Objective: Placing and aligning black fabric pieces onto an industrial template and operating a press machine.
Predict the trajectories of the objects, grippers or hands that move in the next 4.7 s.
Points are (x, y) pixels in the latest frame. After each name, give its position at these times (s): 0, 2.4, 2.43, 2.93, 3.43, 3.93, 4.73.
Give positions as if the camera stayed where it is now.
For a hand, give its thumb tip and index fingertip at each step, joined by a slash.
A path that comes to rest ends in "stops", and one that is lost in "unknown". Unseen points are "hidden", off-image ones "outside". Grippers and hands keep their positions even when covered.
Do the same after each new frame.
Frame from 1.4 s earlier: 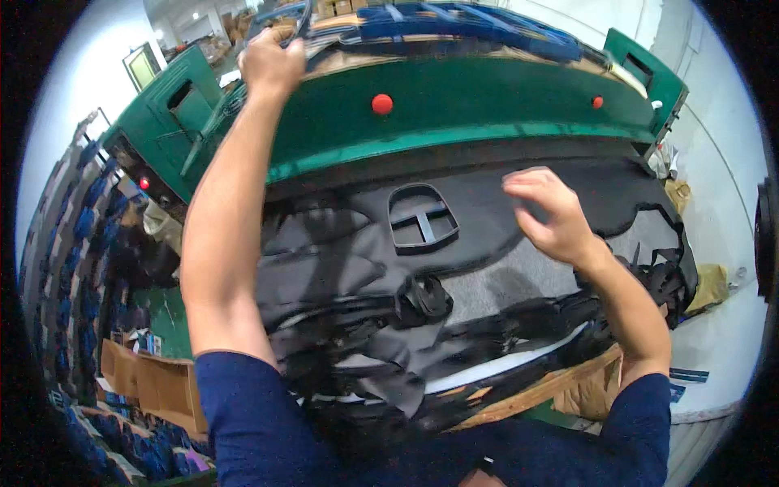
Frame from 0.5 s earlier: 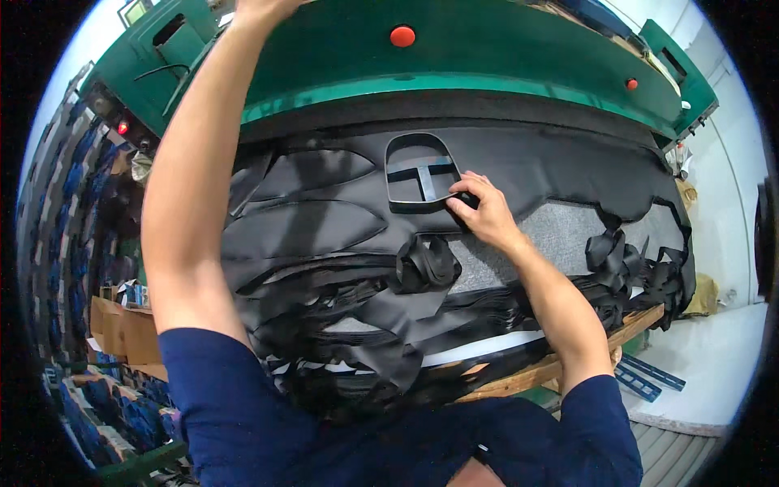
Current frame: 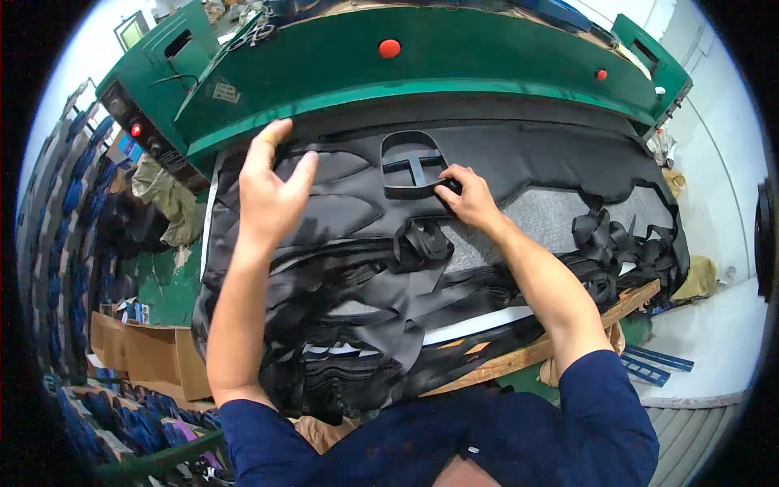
wooden sliding tray with black fabric: (448, 256) (512, 251) (512, 249) (499, 247) (504, 242) (517, 240) (489, 253)
left hand: (307, 157)/(286, 125) (434, 243)/(431, 228) (424, 227)/(417, 208) (382, 176)/(374, 165) (380, 179)/(375, 166) (432, 119)/(426, 119) (482, 330)/(479, 325)
right hand: (438, 189)/(442, 178) (600, 303)/(600, 298) (600, 303)/(599, 297) (601, 303)/(599, 296) (601, 302)/(599, 295) (651, 139)/(646, 140) (577, 304)/(583, 304)

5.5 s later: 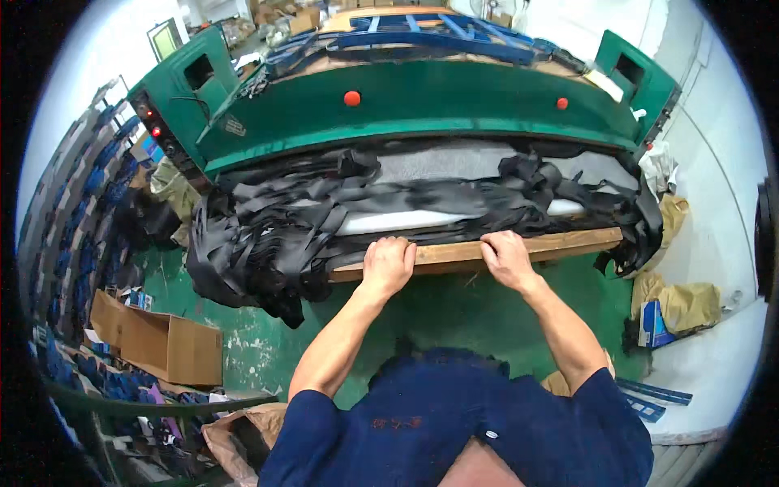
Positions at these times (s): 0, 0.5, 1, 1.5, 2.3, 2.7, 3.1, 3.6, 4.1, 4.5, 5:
D-shaped metal cutting die: (363, 136) (363, 136) (363, 136) (357, 138) (366, 140) (372, 133) (446, 125) (451, 132) (424, 123) (404, 134) (405, 135)
wooden sliding tray with black fabric: (426, 195) (428, 209) (424, 229) (411, 246) stops
left hand: (413, 247)/(404, 251) (407, 273)/(400, 274) (374, 199)/(373, 186) (363, 168)/(359, 168) (358, 173)/(360, 169) (356, 163)/(357, 151) (401, 139)/(387, 119) (401, 137)/(383, 115) (377, 128)/(370, 112) (377, 146)/(374, 131) (384, 149)/(376, 131)
right hand: (485, 245)/(485, 241) (484, 276)/(486, 263) (491, 271)/(491, 265) (368, 151)/(366, 141) (362, 147)/(355, 146) (369, 133)/(367, 132) (448, 118)/(454, 124) (469, 135)/(455, 130) (431, 130)/(438, 123) (415, 141)/(418, 132) (415, 142)/(418, 133)

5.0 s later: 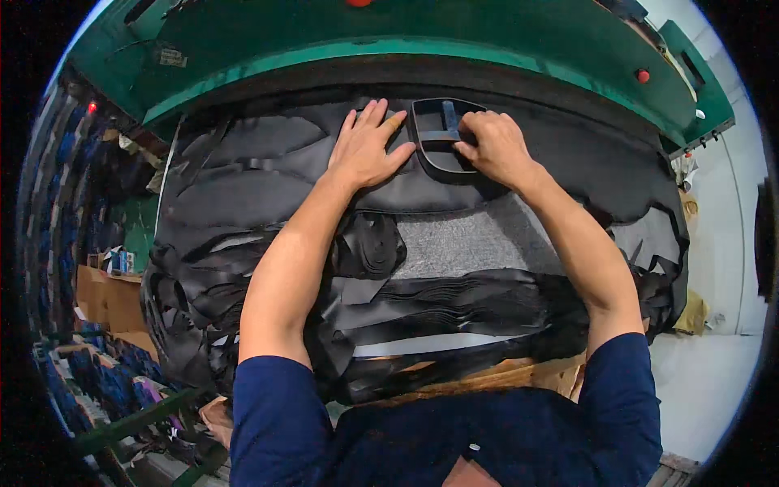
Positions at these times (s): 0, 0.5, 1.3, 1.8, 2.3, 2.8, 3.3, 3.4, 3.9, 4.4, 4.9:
wooden sliding tray with black fabric: (426, 265) (426, 265) (456, 239) (465, 235) (458, 243) (455, 255) (466, 242) (468, 239) (494, 257) stops
left hand: (409, 147)/(399, 111) (409, 146)/(400, 111) (428, 169)/(425, 133) (422, 186)/(409, 139) (433, 367)/(432, 364) (428, 377)/(427, 366) (439, 349)/(431, 352) (441, 346)/(432, 350) (424, 259)/(416, 252) (377, 110)/(363, 128) (413, 187)/(399, 178)
right hand: (459, 146)/(468, 133) (461, 146)/(465, 123) (588, 340)/(589, 329) (580, 338)/(583, 330) (609, 323)/(607, 320) (610, 335)/(605, 327) (599, 317)/(599, 320) (598, 313)/(598, 316) (656, 254)/(650, 258) (664, 176)/(660, 179) (653, 198)/(649, 205)

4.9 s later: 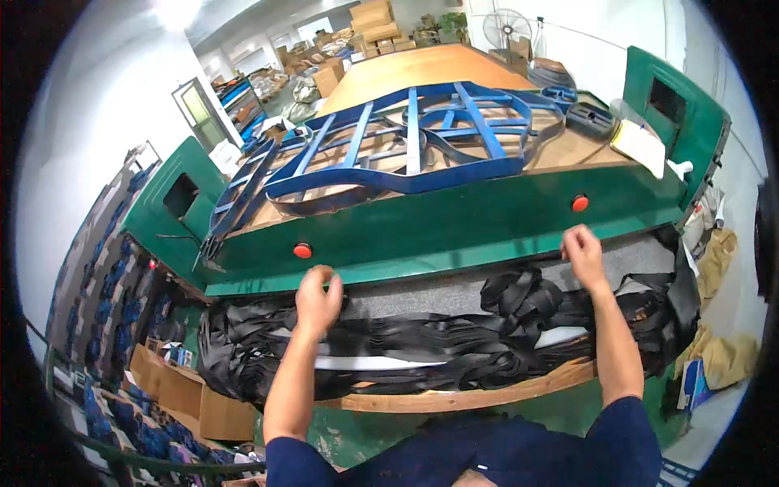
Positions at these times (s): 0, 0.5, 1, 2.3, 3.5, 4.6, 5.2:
D-shaped metal cutting die: hidden hidden hidden (378, 256) (377, 252) (458, 347) (460, 353)
wooden sliding tray with black fabric: (438, 331) (439, 315) (431, 306) (444, 352) stops
left hand: (339, 281)/(333, 278) (408, 385)/(402, 387) (418, 386)/(412, 384) (374, 282)/(374, 267) (385, 283)/(383, 277) (407, 318)/(426, 291) (426, 255)/(407, 230)
right hand: (569, 235)/(568, 244) (528, 369)/(530, 366) (530, 367)/(532, 366) (481, 324)/(482, 318) (388, 251)/(385, 240) (467, 336)/(458, 319) (491, 245)/(496, 216)

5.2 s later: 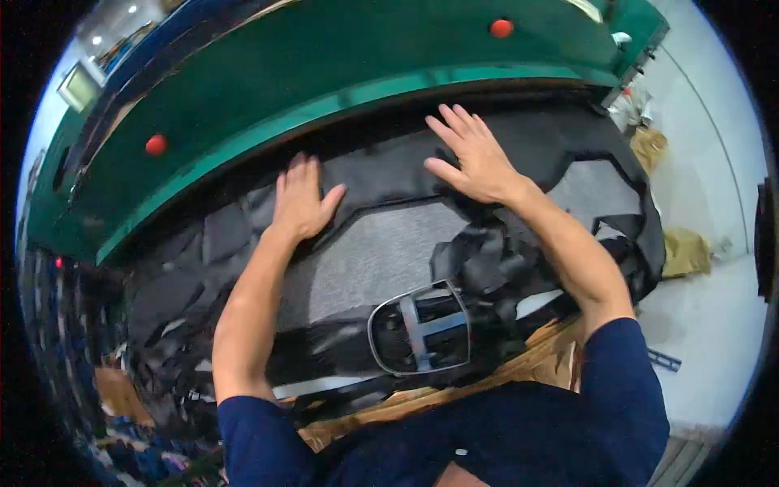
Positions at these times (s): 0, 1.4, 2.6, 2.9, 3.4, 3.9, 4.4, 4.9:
D-shaped metal cutting die: (420, 329) (420, 329) (373, 154) (356, 162) (358, 162) (354, 162) (349, 168) (349, 168)
wooden sliding tray with black fabric: (396, 292) (396, 292) (396, 292) (396, 292) (396, 292) (396, 292) (396, 292) (389, 257)
left hand: (342, 188)/(312, 156) (345, 189)/(307, 155) (325, 202)/(313, 178) (326, 205)/(313, 179) (327, 204)/(318, 177) (326, 202)/(319, 176) (326, 198)/(320, 173) (320, 231)/(308, 208)
right hand: (436, 168)/(439, 125) (474, 230)/(450, 210) (391, 152)/(372, 139) (368, 147)/(350, 140) (370, 148)/(352, 140) (371, 151)/(348, 132) (503, 235)/(495, 212) (572, 312)/(574, 303)

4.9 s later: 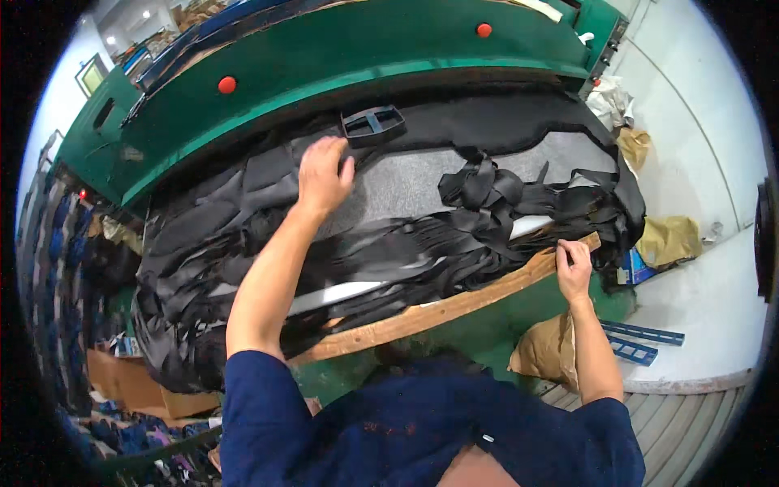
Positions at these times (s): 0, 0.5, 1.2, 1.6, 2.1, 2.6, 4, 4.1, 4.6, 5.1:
wooden sliding tray with black fabric: (396, 229) (409, 222) (413, 222) (411, 220) (415, 226) (409, 240) (416, 217) (416, 217) (416, 217) (394, 225)
left hand: (348, 166)/(341, 146) (367, 181)/(363, 161) (347, 145)/(345, 136) (350, 143)/(347, 136) (373, 252)/(364, 229) (382, 322)/(381, 310) (216, 143)/(220, 157) (217, 147)/(221, 164) (267, 178)/(263, 181) (394, 292)/(389, 295)
right hand: (562, 248)/(563, 240) (556, 232)/(557, 232) (558, 240)/(557, 238) (560, 240)/(558, 238) (561, 243)/(558, 239) (564, 256)/(559, 253) (537, 84)/(535, 91) (539, 87)/(538, 96) (526, 127)/(525, 129) (528, 239)/(529, 241)

